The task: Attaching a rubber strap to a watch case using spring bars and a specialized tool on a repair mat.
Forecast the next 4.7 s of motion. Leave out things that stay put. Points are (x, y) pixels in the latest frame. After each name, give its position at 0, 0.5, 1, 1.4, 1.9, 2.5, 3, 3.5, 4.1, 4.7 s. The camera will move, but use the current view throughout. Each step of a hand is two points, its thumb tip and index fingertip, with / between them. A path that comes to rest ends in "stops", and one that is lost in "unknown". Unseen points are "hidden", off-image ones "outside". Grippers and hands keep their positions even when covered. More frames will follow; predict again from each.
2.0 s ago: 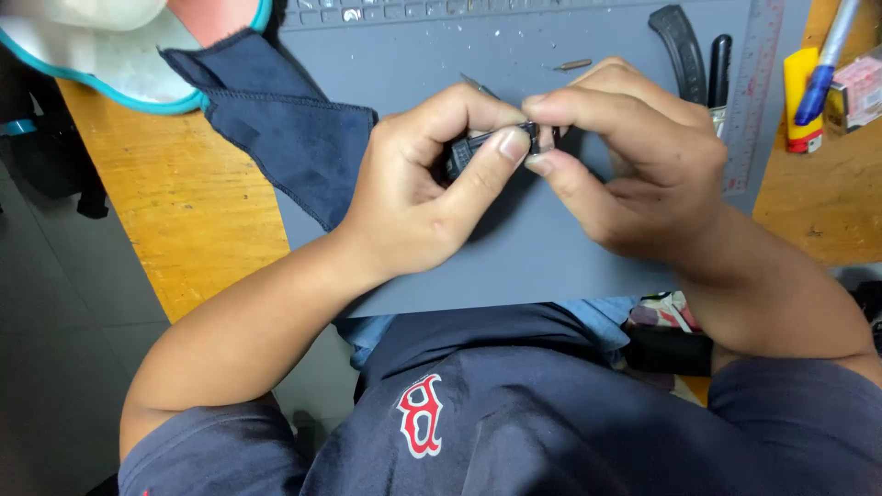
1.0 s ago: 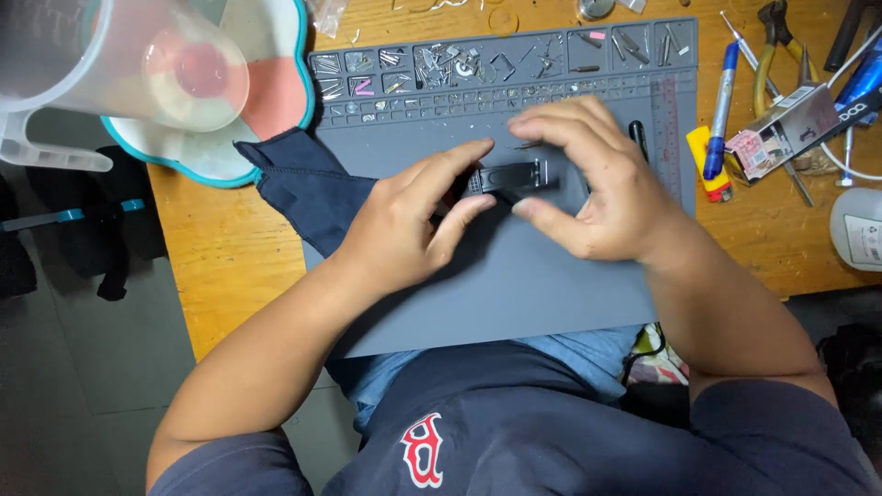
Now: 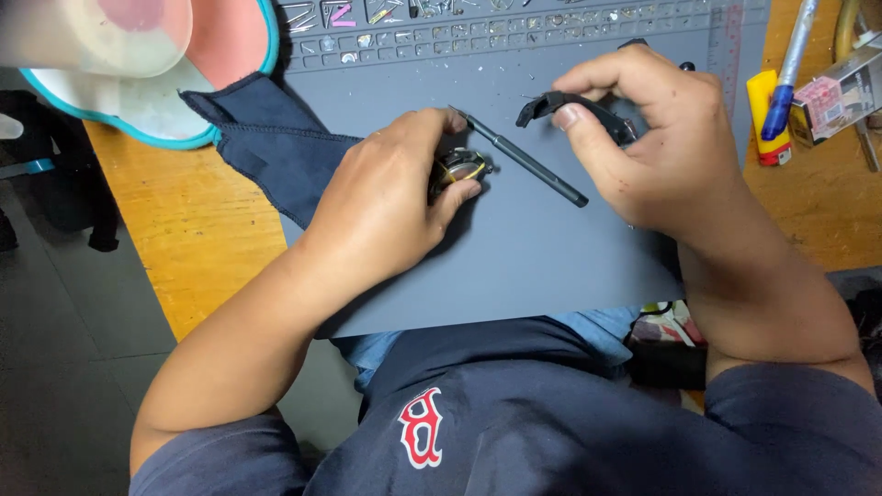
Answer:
black watch case with yellow rubber band: (462, 167) (460, 137) (442, 131) (441, 123) (444, 119) (465, 144) (466, 146) (467, 147) (470, 150) (474, 158)
black rubber strap with buckle: (579, 107) (615, 80) (572, 139) (558, 136) (575, 136) (538, 130) (538, 134) (538, 134) (542, 140) (549, 155)
left hand: (469, 189)/(457, 130) (488, 143)/(481, 127) (448, 114)/(471, 125) (443, 103)/(482, 102) (470, 134)/(466, 80) (487, 141)/(488, 113) (489, 148)/(489, 115) (489, 147)/(489, 119) (489, 151)/(489, 119) (497, 168)/(506, 131)
right hand: (571, 111)/(564, 92) (600, 77)/(630, 45) (570, 141)/(560, 144) (557, 141)/(548, 134) (562, 132)/(552, 138) (517, 161)/(512, 115) (513, 165)/(512, 113) (516, 166)/(516, 112) (517, 162)/(519, 115) (518, 184)/(523, 133)

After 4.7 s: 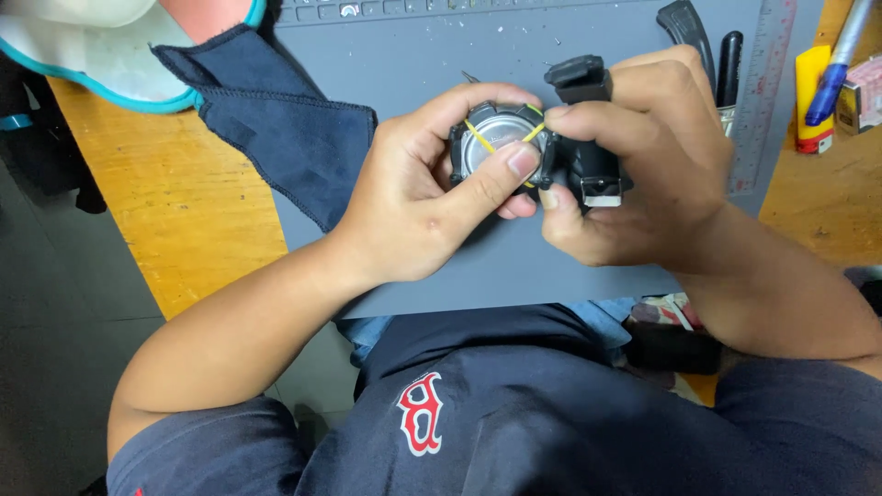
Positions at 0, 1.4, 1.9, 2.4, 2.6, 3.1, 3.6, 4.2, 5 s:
black watch case with yellow rubber band: (502, 145) (457, 119) (467, 113) (500, 159) (475, 136) (481, 168) (497, 222) (493, 229) (489, 190)
black rubber strap with buckle: (590, 145) (605, 110) (610, 110) (547, 144) (534, 151) (495, 210) (533, 205) (530, 212) (497, 219)
left hand: (529, 158)/(540, 113) (486, 134)/(487, 81) (502, 124)/(517, 95) (530, 177)/(558, 141) (504, 156)/(532, 119) (517, 182)/(528, 170) (510, 245)/(471, 242) (501, 256)/(481, 244) (502, 210)/(471, 209)
right hand: (549, 176)/(560, 117) (592, 121)/(600, 69) (597, 108)/(597, 73) (554, 144)/(566, 110) (567, 139)/(585, 81) (704, 69)/(681, 36) (616, 69)/(626, 62) (548, 130)/(577, 98) (617, 53)/(616, 31)

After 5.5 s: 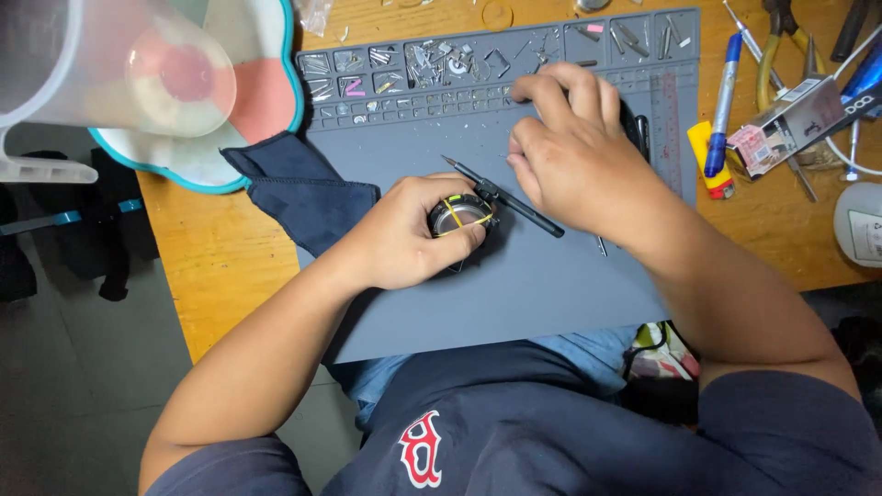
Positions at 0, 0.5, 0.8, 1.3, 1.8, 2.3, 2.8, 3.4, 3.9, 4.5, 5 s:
black watch case with yellow rubber band: (462, 219) (447, 200) (446, 204) (441, 206) (439, 207) (442, 209) (443, 213) (447, 237) (454, 250) (454, 234) (453, 228)
black rubber strap with buckle: (474, 231) (461, 226) (462, 226) (467, 222) (468, 223) (469, 225) (469, 226) (481, 208) (490, 230) (491, 210) (490, 201)
thin steel spring bar: (513, 154) (514, 157) (515, 158) (504, 175) (496, 177) (497, 177) (494, 179) (500, 208) (499, 238) hidden hidden
left hand: (476, 230)/(457, 233) (470, 210)/(490, 204) (469, 213)/(492, 203) (457, 221)/(487, 215) (455, 219)/(486, 215) (459, 222)/(486, 217) (464, 223)/(487, 217) (467, 248)/(476, 232) (461, 267)/(470, 262) (472, 247)/(480, 240) (474, 240)/(482, 235)
right hand: (515, 157)/(532, 154) (546, 144)/(552, 145) (525, 150)/(520, 152) (516, 168)/(517, 168) (512, 172)/(509, 168) (512, 171)/(514, 170) (498, 179)/(502, 175) (505, 224)/(502, 195) (501, 247)/(480, 212) (496, 234)/(478, 182) (498, 217)/(487, 165)

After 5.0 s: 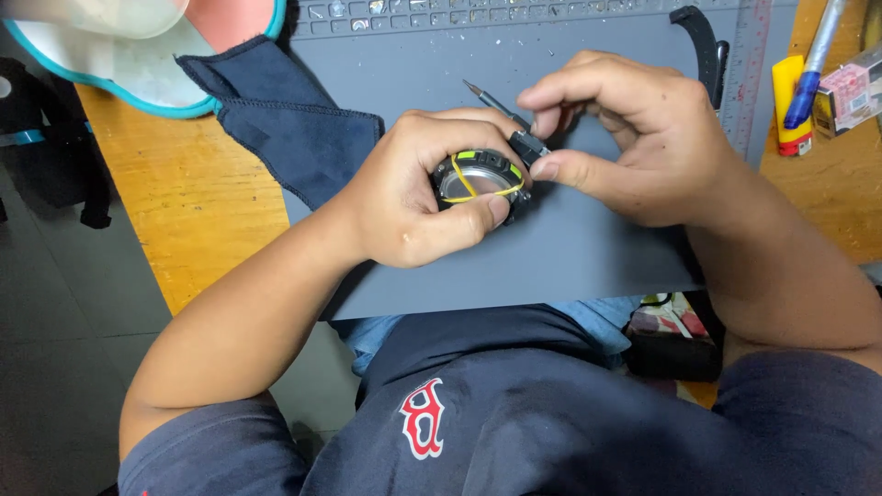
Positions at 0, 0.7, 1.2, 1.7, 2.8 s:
black watch case with yellow rubber band: (480, 185) (468, 117) (469, 128) (474, 126) (484, 134)
black rubber strap with buckle: (529, 149) (590, 157) (566, 166) (560, 155) (561, 173)
left hand: (507, 203)/(517, 195) (500, 126)/(509, 86) (502, 139)/(509, 86) (506, 143)/(510, 83) (491, 164)/(517, 85)
right hand: (533, 169)/(527, 98) (581, 101)/(576, 83) (552, 122)/(583, 98) (555, 113)/(571, 100) (530, 131)/(548, 127)

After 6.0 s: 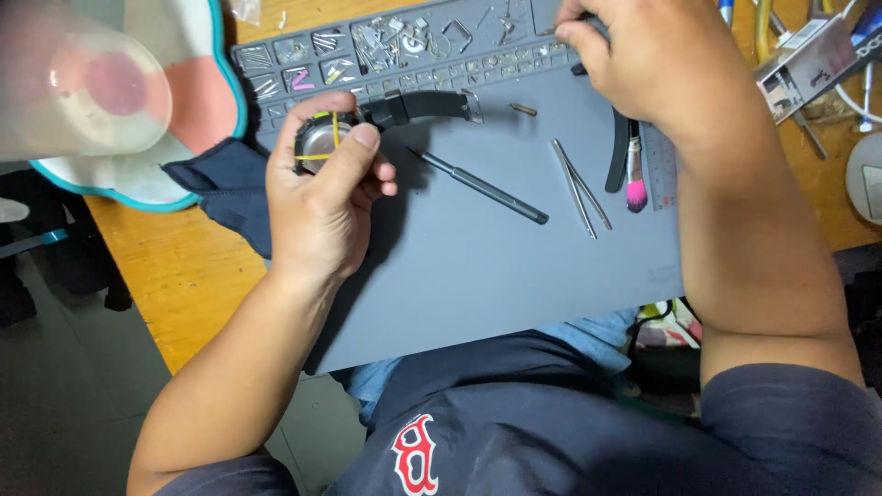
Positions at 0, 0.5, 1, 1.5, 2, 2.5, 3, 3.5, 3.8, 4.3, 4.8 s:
black watch case with yellow rubber band: (328, 141) (318, 152) (351, 176) (354, 174) (353, 175) (362, 173) (361, 174) (357, 175) (366, 166) (400, 175) (396, 174)
black rubber strap with buckle: (425, 106) (411, 114) (437, 146) (445, 148) (449, 148) (455, 149) (461, 144) (453, 154) (455, 156) (459, 166) (459, 174)
small metal tool bit: (549, 32) (553, 12) (409, 196) (414, 195) (416, 192) (418, 191) (426, 188) (430, 187) (437, 177) (447, 163) (443, 164)
left hand: (368, 130)/(349, 106) (358, 141)/(343, 114) (378, 174)/(375, 142) (382, 174)/(380, 143) (382, 174)/(380, 143) (388, 172)/(386, 141) (393, 174)/(387, 144) (396, 173)/(386, 144) (408, 162)/(396, 143) (434, 178)/(429, 166) (416, 184)/(424, 163)
right hand: (569, 25)/(577, 34) (579, 17)/(577, 17) (421, 196)/(426, 198) (431, 187)/(427, 198) (433, 186)/(430, 200) (432, 192)/(428, 194) (437, 191)/(480, 198) (436, 183)/(463, 169) (527, 117)/(482, 103) (451, 162)/(456, 164) (451, 166)/(451, 164)

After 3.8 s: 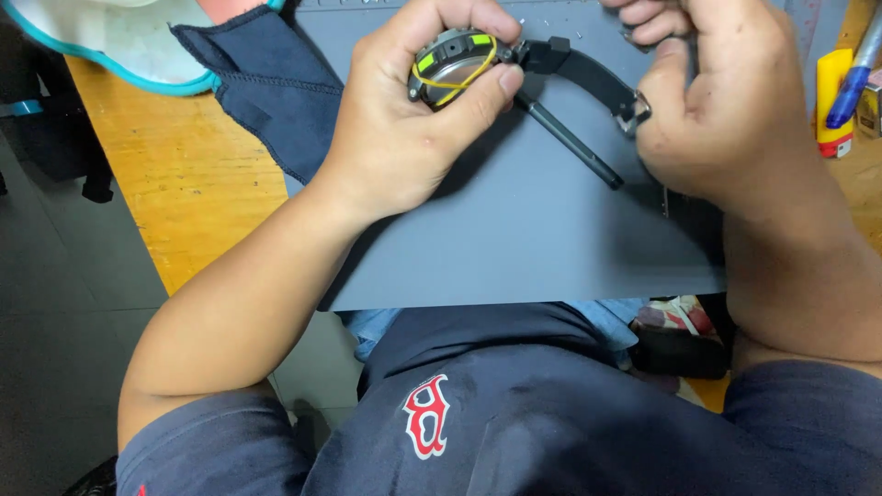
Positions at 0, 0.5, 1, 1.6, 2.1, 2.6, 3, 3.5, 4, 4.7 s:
black watch case with yellow rubber band: (459, 66) (495, 89) (487, 87) (488, 89) (487, 89) (486, 89) (486, 88) (479, 89) stops
black rubber strap with buckle: (586, 73) (567, 91) (561, 102) (539, 89) (545, 93) (569, 117) (576, 121) (575, 121) (563, 99) (570, 104)
small metal tool bit: (535, 101) (544, 86) (535, 87) (535, 91) (535, 91) (533, 90) stops
left hand: (516, 70)/(509, 38) (536, 101)/(538, 83) (509, 105)/(529, 77) (511, 108)/(525, 73) (513, 104)/(522, 67) (510, 103)/(505, 73) (507, 99)/(503, 74) (504, 98)/(499, 73) (492, 97)/(500, 122) (496, 96)/(497, 130)
right hand: (682, 37)/(624, 6) (548, 86)/(558, 89) (542, 92)/(547, 88) (536, 87)/(548, 97) (538, 80)/(550, 98) (531, 83)/(547, 100) (531, 84)/(545, 97) (530, 84)/(541, 89) (550, 77)/(549, 93) (551, 78)/(548, 91)

